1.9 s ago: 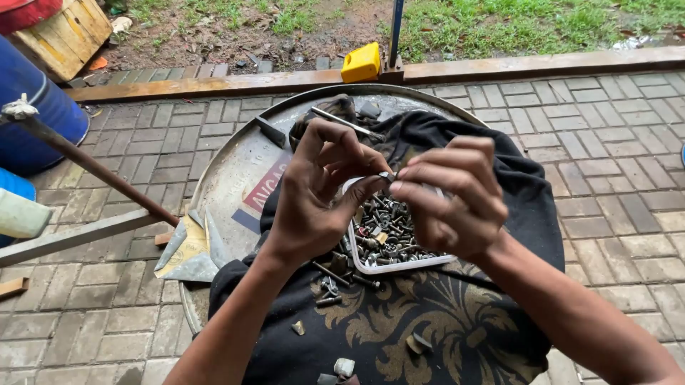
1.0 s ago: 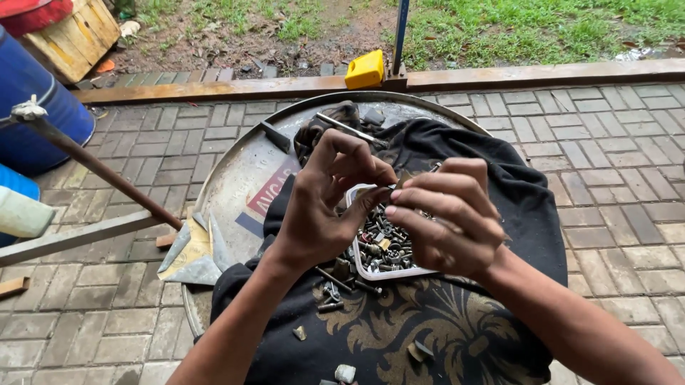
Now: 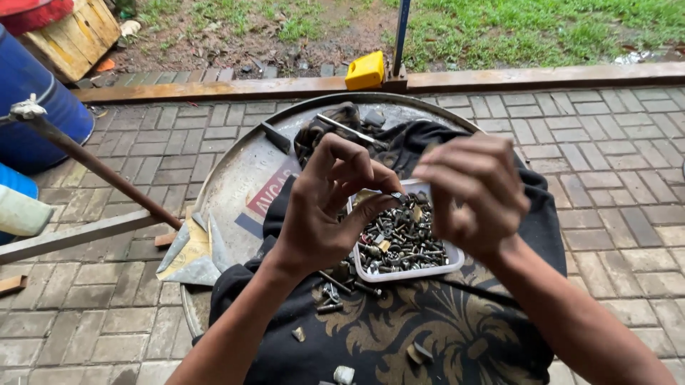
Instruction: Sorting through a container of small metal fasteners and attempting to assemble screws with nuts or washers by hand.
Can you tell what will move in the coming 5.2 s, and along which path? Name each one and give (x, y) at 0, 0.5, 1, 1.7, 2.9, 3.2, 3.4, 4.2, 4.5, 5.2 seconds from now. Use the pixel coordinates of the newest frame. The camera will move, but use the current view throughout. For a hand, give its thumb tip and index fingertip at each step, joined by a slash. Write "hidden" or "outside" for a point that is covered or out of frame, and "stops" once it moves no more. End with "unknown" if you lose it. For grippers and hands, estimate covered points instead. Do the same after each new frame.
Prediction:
small metal nut: (398, 196) (389, 180) (394, 166) (396, 172) (392, 178) (394, 180) (392, 180) (395, 182) (391, 171) (397, 173)
folded piece of sandpaper: (413, 168) (424, 150) (422, 153) (410, 155) (401, 164) (405, 164) (404, 163) (421, 145) (413, 152) (406, 159)
left hand: (391, 203)/(365, 180) (386, 193)/(389, 163) (392, 180)/(388, 169) (396, 182)/(392, 170) (397, 186)/(387, 189) (397, 185)/(388, 186) (398, 187)/(388, 185) (401, 188)/(390, 189) (389, 177)/(385, 168) (394, 180)/(390, 173)
right hand: (430, 177)/(418, 174) (432, 159)/(439, 150) (430, 158)/(430, 152) (410, 175)/(404, 174) (405, 193)/(395, 192) (413, 180)/(401, 183) (411, 182)/(399, 186) (430, 159)/(421, 161) (422, 173)/(419, 169) (415, 170)/(412, 173)

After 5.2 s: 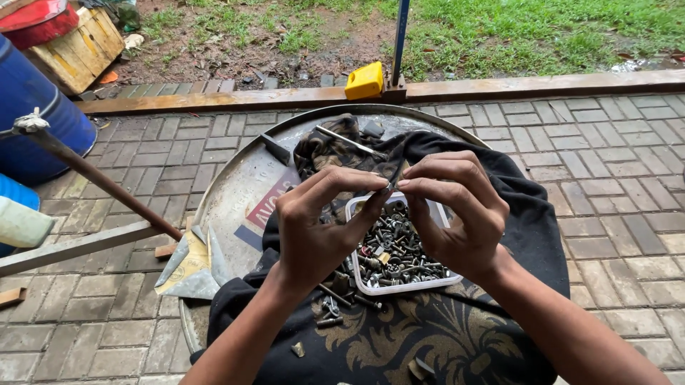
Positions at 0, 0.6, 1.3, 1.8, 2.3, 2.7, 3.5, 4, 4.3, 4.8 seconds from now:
folded piece of sandpaper: (399, 173) (401, 174) (400, 174) (402, 171) (403, 173) (398, 181) (400, 176) (398, 178) (422, 158) (409, 179)
left hand: (388, 194)/(384, 187) (392, 201)/(383, 201) (391, 200)/(382, 204) (393, 201)/(384, 204) (395, 201)/(383, 205) (393, 202)/(383, 203) (391, 201)/(380, 210) (393, 206)/(381, 206) (399, 212)/(394, 195) (394, 211)/(386, 196)
right hand: (408, 185)/(405, 188) (407, 194)/(396, 194) (406, 195)/(396, 195) (408, 190)/(396, 192) (406, 193)/(396, 193) (401, 210)/(388, 209) (406, 196)/(394, 195) (403, 207)/(389, 203) (431, 172)/(424, 171) (416, 201)/(413, 194)

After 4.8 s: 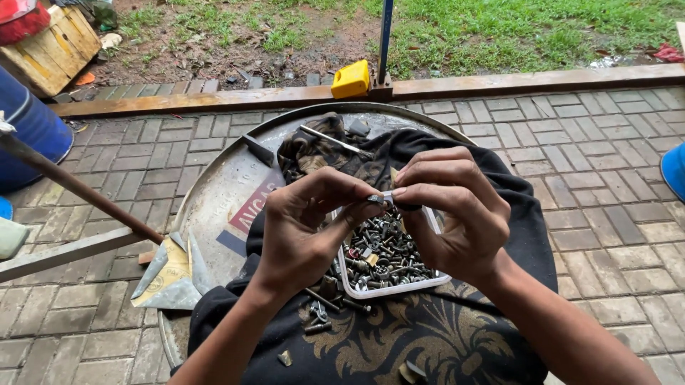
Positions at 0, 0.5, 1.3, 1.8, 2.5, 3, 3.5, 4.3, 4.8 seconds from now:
folded piece of sandpaper: (394, 180) (395, 174) (404, 172) (394, 177) (393, 179) (389, 181) (394, 182) (387, 203) (393, 198)
left hand: (380, 213)/(371, 197) (381, 214)/(378, 199) (385, 217)/(375, 205) (383, 205)/(376, 203) (383, 209)/(376, 206) (382, 217)/(373, 211) (387, 219)/(383, 216) (386, 229)/(380, 216) (388, 224)/(381, 221)
right hand: (401, 203)/(398, 195) (398, 201)/(390, 198) (408, 195)/(400, 194) (395, 204)/(384, 203) (397, 205)/(382, 205) (396, 214)/(383, 212) (398, 212)/(391, 209) (399, 244)/(382, 240) (410, 235)/(393, 229)

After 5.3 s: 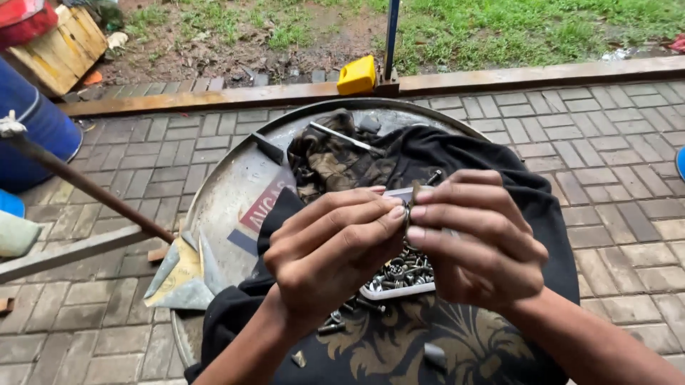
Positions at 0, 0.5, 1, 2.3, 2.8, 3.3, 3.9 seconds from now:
small metal nut: (406, 213) (407, 214) (409, 224) (410, 226) (409, 229) (393, 208) (391, 209)
folded piece of sandpaper: (414, 197) (410, 224) (415, 219) (416, 221) (419, 216) (433, 189) (428, 205)
left hand: (409, 232)/(402, 223) (410, 237)/(406, 223) (416, 246)/(411, 232) (411, 246)/(408, 234) (411, 250)/(407, 235) (392, 212)/(384, 214) (397, 213)/(380, 211)
right hand: (432, 243)/(411, 236) (429, 266)/(409, 261) (435, 267)/(412, 256) (445, 267)/(416, 256) (439, 261)/(412, 255) (439, 200)/(449, 177) (429, 218)/(434, 204)

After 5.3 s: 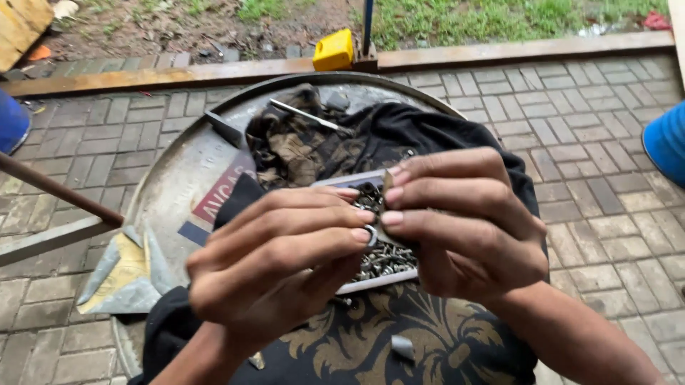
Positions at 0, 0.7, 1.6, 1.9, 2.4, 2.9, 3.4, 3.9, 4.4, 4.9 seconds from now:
small metal nut: (369, 234) (364, 215) (360, 210) (359, 211) (341, 195) (355, 220) (359, 224) (362, 217) (365, 225) (362, 235)
folded piece of sandpaper: (386, 196) (379, 182) (379, 179) (376, 182) (376, 143) (379, 188) (378, 199) (379, 191) (386, 188) (392, 197)
left hand: (368, 253)/(364, 241) (367, 217)/(350, 216) (363, 226)/(358, 215) (355, 230)/(356, 218) (355, 205)/(327, 191) (361, 225)/(343, 228) (361, 239)/(351, 230) (365, 232)/(354, 227) (363, 240)/(358, 231) (367, 250)/(358, 241)
right hand: (421, 228)/(391, 218) (395, 218)/(391, 212) (390, 227)/(384, 219) (390, 228)/(379, 226) (391, 168)/(392, 165) (393, 220)/(389, 217) (388, 251)/(375, 241) (391, 247)/(372, 235) (396, 243)/(381, 230) (397, 246)/(378, 238)

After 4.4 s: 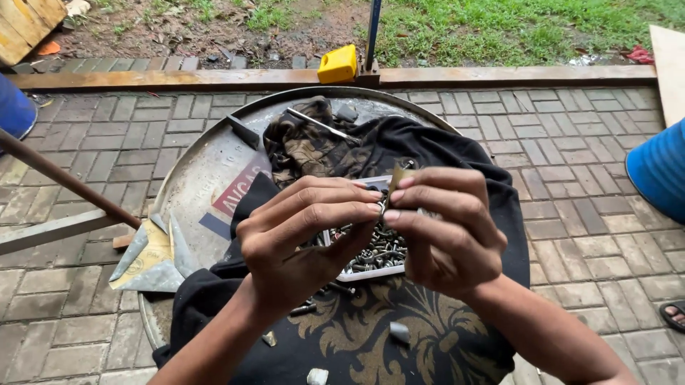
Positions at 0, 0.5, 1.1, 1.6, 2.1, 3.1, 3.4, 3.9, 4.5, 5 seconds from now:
folded piece of sandpaper: (398, 182) (402, 188) (416, 192) (403, 195) (400, 194) (403, 190) (399, 189) (398, 201) (402, 189) (399, 200)
right hand: (405, 225)/(392, 216) (406, 228)/(390, 222) (418, 236)/(410, 225) (406, 240)/(392, 231) (404, 238)/(388, 232) (408, 232)/(395, 225) (404, 229)/(391, 223) (405, 246)/(388, 239) (406, 232)/(393, 224) (404, 245)/(388, 240)

